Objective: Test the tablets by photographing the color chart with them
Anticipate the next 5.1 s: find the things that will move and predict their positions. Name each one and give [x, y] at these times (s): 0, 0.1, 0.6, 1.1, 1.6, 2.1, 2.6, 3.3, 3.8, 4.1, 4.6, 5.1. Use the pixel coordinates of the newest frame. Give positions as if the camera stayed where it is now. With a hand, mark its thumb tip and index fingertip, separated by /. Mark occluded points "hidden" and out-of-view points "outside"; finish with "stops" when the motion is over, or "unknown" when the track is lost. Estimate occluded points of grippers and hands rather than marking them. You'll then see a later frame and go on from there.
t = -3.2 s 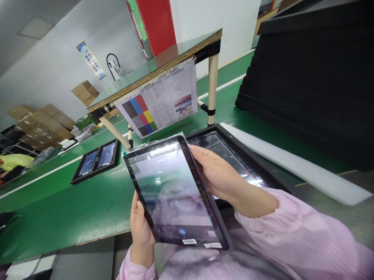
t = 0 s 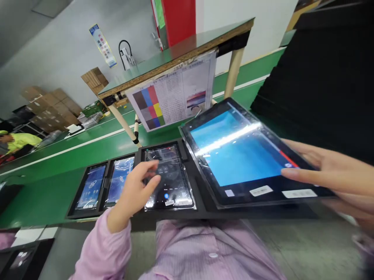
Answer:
black tablet in protective film: [248, 156] [244, 156] [207, 159] [204, 142] [218, 137] [223, 139] [241, 136] [247, 135] [246, 135] stops
left hand: [158, 174]/[155, 162] [169, 165]/[155, 140] [143, 145]/[152, 138] [143, 152]/[150, 147] [166, 158]/[162, 148] [174, 158]/[163, 147] [168, 150]/[176, 148] [172, 151]/[179, 146] [173, 153]/[180, 151] [171, 153]/[179, 152] stops

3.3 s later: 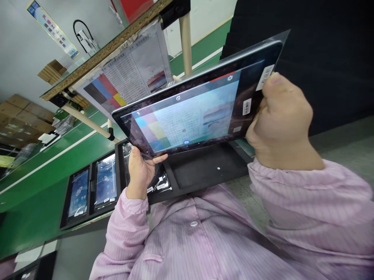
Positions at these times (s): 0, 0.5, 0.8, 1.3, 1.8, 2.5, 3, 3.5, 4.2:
right hand: [272, 76]/[242, 91] [269, 77]/[241, 77] [267, 77]/[242, 78] [273, 84]/[234, 82] [201, 119]/[256, 48] [187, 145]/[277, 45] [178, 152]/[246, 71] [179, 147]/[231, 76] [179, 144]/[224, 73]

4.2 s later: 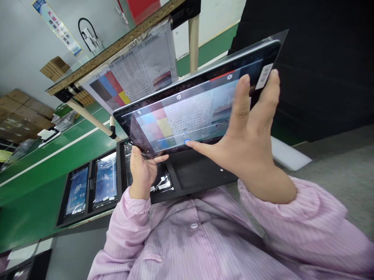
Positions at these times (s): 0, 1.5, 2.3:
black tablet in protective film: [193, 110] [200, 145] [205, 139]
left hand: [135, 142]/[144, 138] [149, 120]/[148, 129] [178, 101]/[176, 107]
right hand: [184, 142]/[234, 74] [242, 135]/[209, 113] [227, 95]/[211, 97]

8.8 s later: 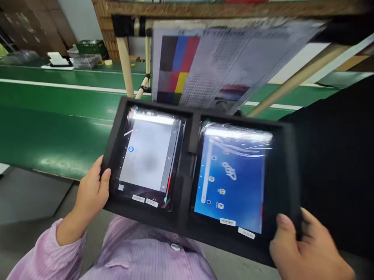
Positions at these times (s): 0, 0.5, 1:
black foam tray: [190, 171] [197, 164] [197, 164]
black tablet in protective film: [147, 157] [138, 157] [139, 157]
black tablet in protective film: [233, 177] [271, 188] [265, 185]
left hand: [105, 170]/[103, 157] [94, 182]/[83, 165] [94, 180]/[84, 163]

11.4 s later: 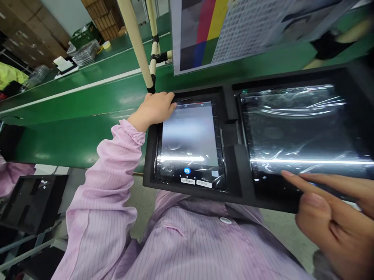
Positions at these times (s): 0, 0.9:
left hand: [174, 103]/[173, 98] [169, 186]/[147, 147]

